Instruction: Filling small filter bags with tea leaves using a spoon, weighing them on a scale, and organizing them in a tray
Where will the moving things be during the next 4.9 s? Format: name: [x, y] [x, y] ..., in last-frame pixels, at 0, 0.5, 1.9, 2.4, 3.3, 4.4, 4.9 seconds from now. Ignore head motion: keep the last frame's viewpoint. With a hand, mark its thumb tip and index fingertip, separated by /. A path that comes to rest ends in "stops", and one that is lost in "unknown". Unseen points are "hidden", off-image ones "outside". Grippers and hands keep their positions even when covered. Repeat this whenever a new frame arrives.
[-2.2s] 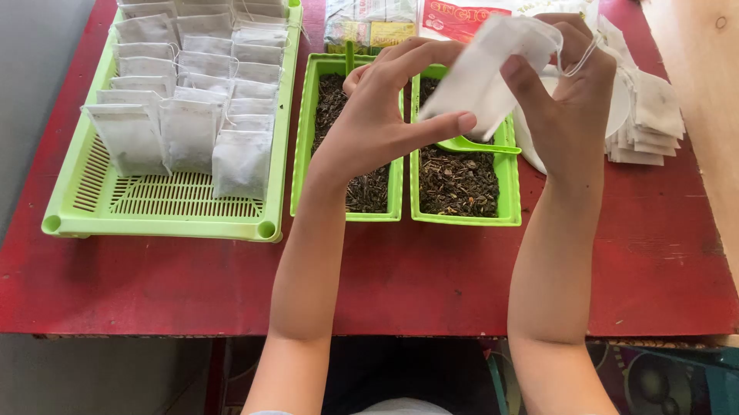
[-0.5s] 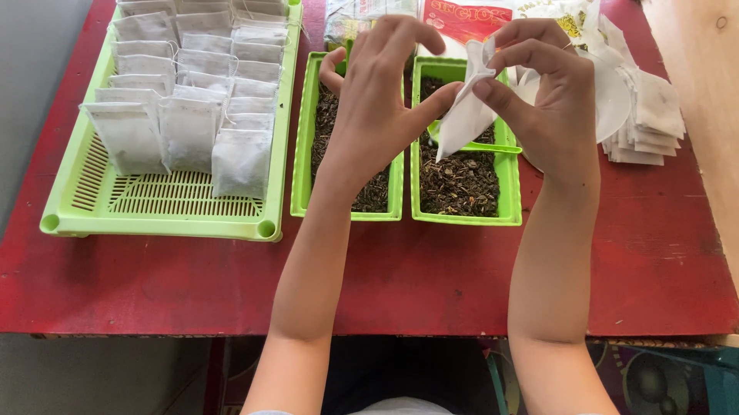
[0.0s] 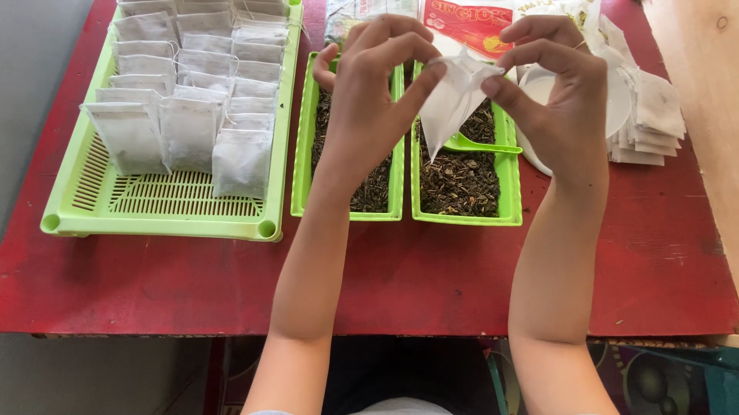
white drawstring filter bag: [454, 101] [452, 96] [448, 97] [451, 101] [451, 105] [419, 104] [438, 114]
green plastic spoon: [473, 145] [473, 145] [462, 132] [454, 132] [451, 133] [534, 89] [523, 86]
left hand: [449, 65]/[439, 75] [440, 69]/[443, 70] [418, 121]/[411, 97] [415, 126]/[417, 100] [414, 129]/[417, 107] [382, 132]/[380, 123] [389, 143]/[396, 146]
right hand: [480, 77]/[496, 70] [480, 71]/[490, 68] [478, 124]/[491, 113] [485, 101]/[495, 95] [516, 109]/[502, 106] [572, 60]/[572, 66] [560, 58]/[562, 68]

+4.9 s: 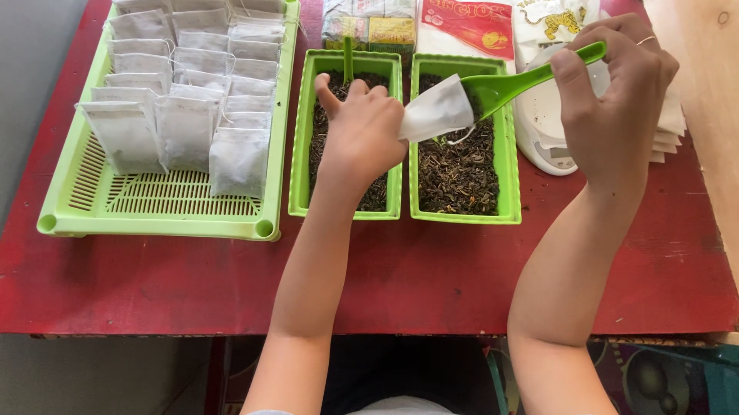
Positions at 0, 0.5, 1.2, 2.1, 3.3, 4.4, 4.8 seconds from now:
white drawstring filter bag: [436, 111] [447, 72] [424, 48] [466, 62] [462, 86] [472, 75] [471, 83]
green plastic spoon: [522, 82] [515, 55] [478, 116] [465, 139] stops
left hand: [387, 140]/[394, 143] [437, 121]/[417, 121] [412, 93]/[391, 95] [463, 109]/[437, 79] [450, 70]/[439, 84] [433, 50]/[443, 45] [460, 77]/[466, 85]
right hand: [559, 53]/[562, 63] [551, 60]/[545, 45] [492, 92]/[509, 87] [504, 57]/[508, 66] [488, 80]/[495, 84] [515, 62]/[518, 69] [469, 75]/[470, 75]

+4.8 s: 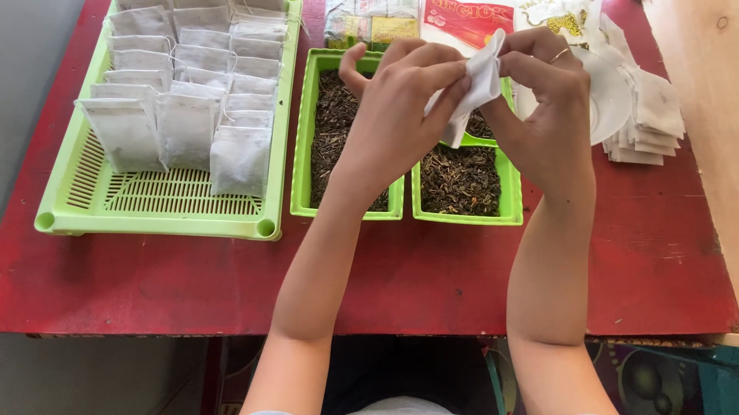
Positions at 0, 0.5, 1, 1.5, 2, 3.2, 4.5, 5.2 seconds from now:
white drawstring filter bag: [476, 85] [475, 83] [474, 69] [466, 57] [481, 43] [497, 42] [502, 77] [500, 40]
left hand: [465, 79]/[471, 88] [458, 79]/[464, 83] [461, 129]/[437, 117] [471, 117]/[437, 126] [458, 92]/[424, 101] [447, 82]/[450, 88] [463, 89]/[462, 94] [458, 65]/[459, 84]
right hand: [474, 78]/[475, 77] [469, 71]/[481, 62] [512, 61]/[506, 74] [472, 104]/[467, 103] [485, 90]/[489, 86] [495, 83]/[492, 76] [470, 104]/[478, 77] [477, 88]/[488, 77]

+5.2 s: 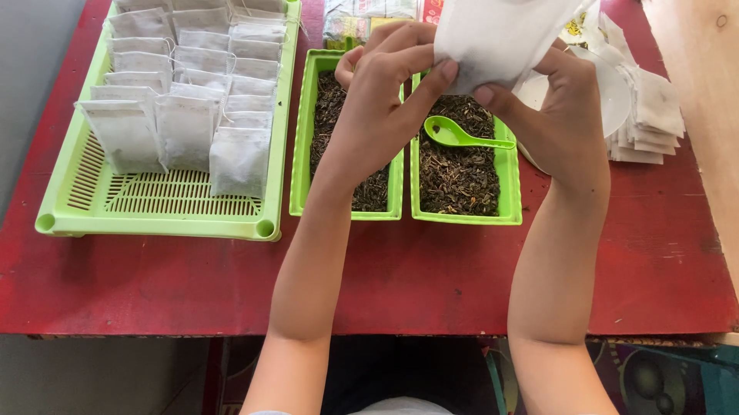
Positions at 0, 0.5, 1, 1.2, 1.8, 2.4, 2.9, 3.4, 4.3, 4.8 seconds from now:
white drawstring filter bag: [497, 39] [513, 44] [529, 55] [514, 56] [495, 58] [468, 60] [468, 59] [466, 57] [439, 75] [437, 63]
left hand: [455, 65]/[456, 84] [479, 105]/[453, 106] [484, 134]/[475, 111] [484, 120]/[466, 131] [472, 94]/[454, 111] [447, 70]/[419, 114] [443, 68]/[447, 73] [441, 71]/[433, 73] [410, 69]/[402, 79] [404, 53]/[400, 59]
right hand: [474, 87]/[485, 76] [466, 97]/[479, 91] [500, 81]/[538, 19] [502, 81]/[493, 71] [487, 77]/[486, 76] [485, 73]/[492, 77] [478, 76]/[481, 78] [478, 69]/[479, 68] [470, 70]/[480, 67] [468, 56]/[484, 54]

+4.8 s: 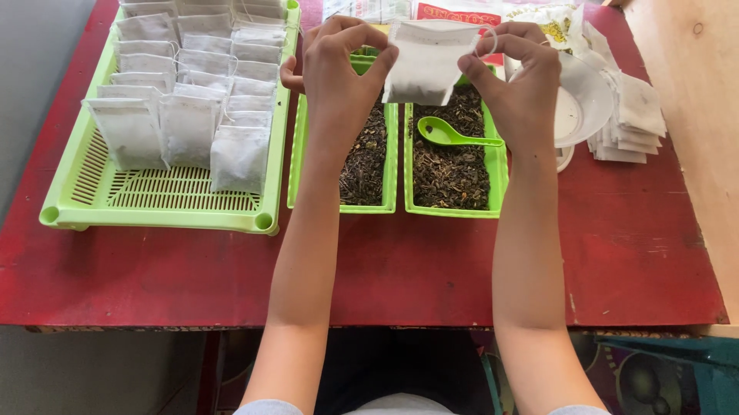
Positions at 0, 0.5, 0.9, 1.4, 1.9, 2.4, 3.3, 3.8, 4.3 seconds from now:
white drawstring filter bag: [427, 63] [510, 50] [583, 69] [566, 82] [565, 75] [565, 75] [570, 78] [542, 44] [302, 49]
left hand: [396, 53]/[392, 58] [482, 27]/[483, 32] [556, 45]/[557, 53] [540, 65]/[541, 61] [525, 56]/[530, 60] [520, 72]/[527, 68] [523, 79]/[540, 72] [500, 37]/[503, 39] [252, 43]/[235, 32]
right hand: [456, 55]/[471, 54] [544, 48]/[558, 44] [614, 69]/[624, 70] [603, 93]/[604, 88] [622, 99]/[620, 93] [605, 87]/[603, 80] [596, 72]/[599, 71] [583, 23]/[606, 13] [316, 25]/outside

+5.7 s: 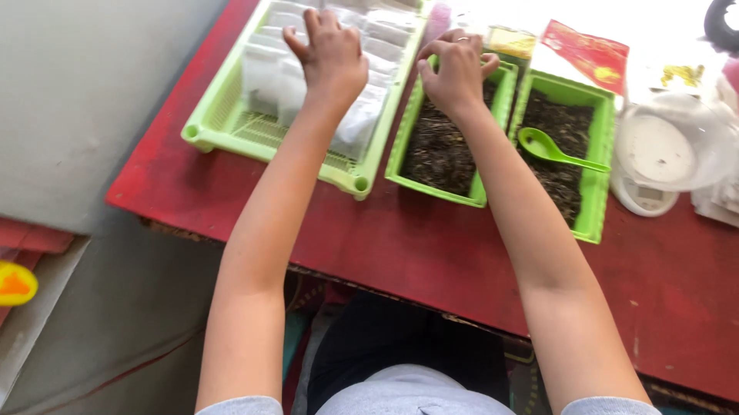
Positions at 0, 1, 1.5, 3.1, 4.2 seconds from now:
white drawstring filter bag: hidden [728, 103] [723, 99] [724, 95] [559, 144]
left hand: [359, 57]/[356, 49] [676, 102]/[701, 102] [678, 105]/[691, 102] [731, 81]/[727, 75] [551, 125]/[548, 118]
right hand: [421, 62]/[419, 57] outside [719, 115]/[722, 120] unknown

